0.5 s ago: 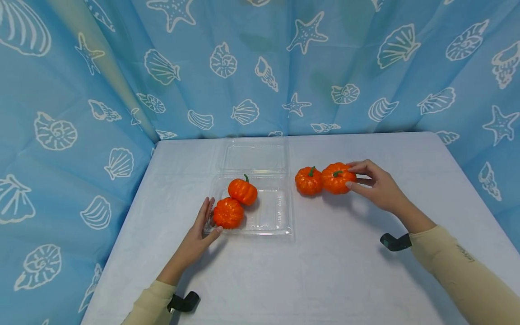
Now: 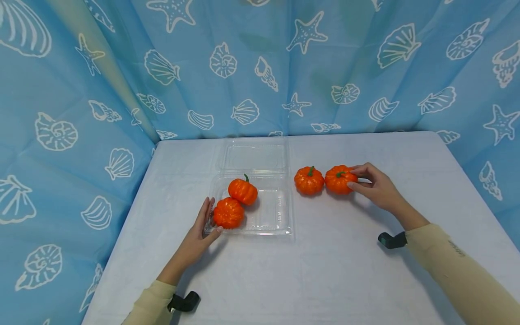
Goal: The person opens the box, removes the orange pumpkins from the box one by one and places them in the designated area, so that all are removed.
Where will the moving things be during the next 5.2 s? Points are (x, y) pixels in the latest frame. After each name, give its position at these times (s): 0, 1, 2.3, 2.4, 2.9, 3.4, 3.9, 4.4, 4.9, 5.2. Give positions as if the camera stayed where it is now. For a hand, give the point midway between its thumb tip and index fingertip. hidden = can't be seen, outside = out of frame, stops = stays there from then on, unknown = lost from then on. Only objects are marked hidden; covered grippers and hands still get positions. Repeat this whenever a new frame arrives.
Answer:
right hand: (349, 178) (349, 174) (332, 163) (327, 163) (305, 166) (281, 175) (267, 178) (256, 181) (250, 184) (249, 185)

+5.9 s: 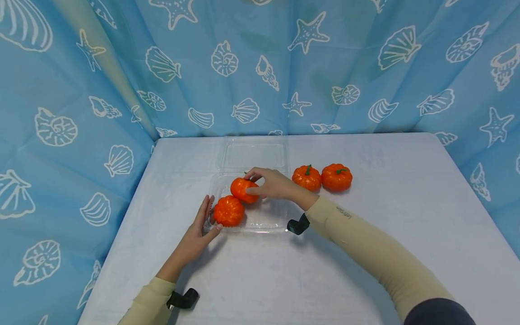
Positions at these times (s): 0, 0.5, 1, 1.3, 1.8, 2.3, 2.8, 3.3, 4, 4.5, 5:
small orange pumpkin: (245, 190) (259, 195) (258, 197) (258, 196) (258, 197) (258, 196) (258, 197) (263, 192) (276, 189) (293, 188) (309, 192)
right hand: (250, 185) (263, 195) (262, 196) (263, 196) (263, 199) (263, 199) (263, 200) (268, 195) (282, 193) (300, 193) (314, 197)

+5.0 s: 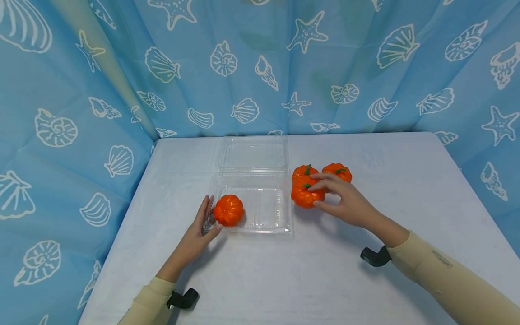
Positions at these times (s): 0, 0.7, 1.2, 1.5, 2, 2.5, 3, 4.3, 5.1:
right hand: (313, 197) (313, 205) (313, 204) (313, 205) (315, 203) (306, 189) (285, 181) (240, 188) (235, 212)

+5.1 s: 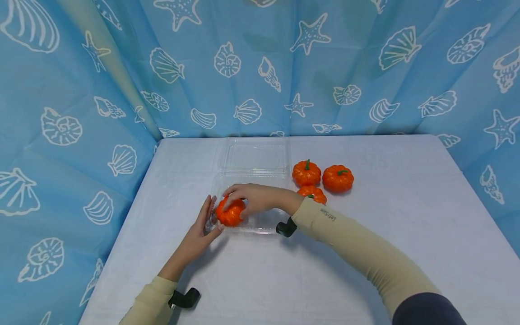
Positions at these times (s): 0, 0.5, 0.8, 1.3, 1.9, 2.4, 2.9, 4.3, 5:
small orange pumpkin: (231, 211) (243, 209) (245, 206) (250, 202) (256, 198) (260, 196) (262, 193) (263, 193) (270, 190)
right hand: (238, 212) (248, 206) (249, 203) (250, 200) (257, 194) (260, 193) (263, 191) (267, 191) (275, 188)

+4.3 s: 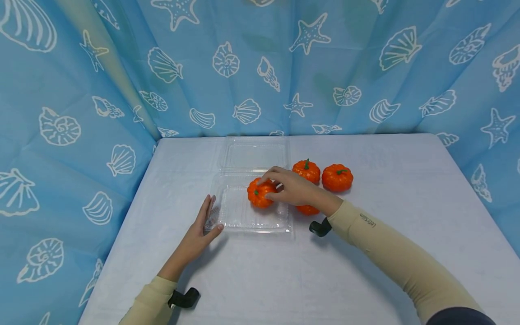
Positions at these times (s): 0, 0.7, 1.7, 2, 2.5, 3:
small orange pumpkin: (262, 192) (269, 190) (290, 184) (304, 181) (329, 182) (344, 196)
right hand: (267, 190) (275, 187) (298, 181) (311, 178) (337, 178) (351, 193)

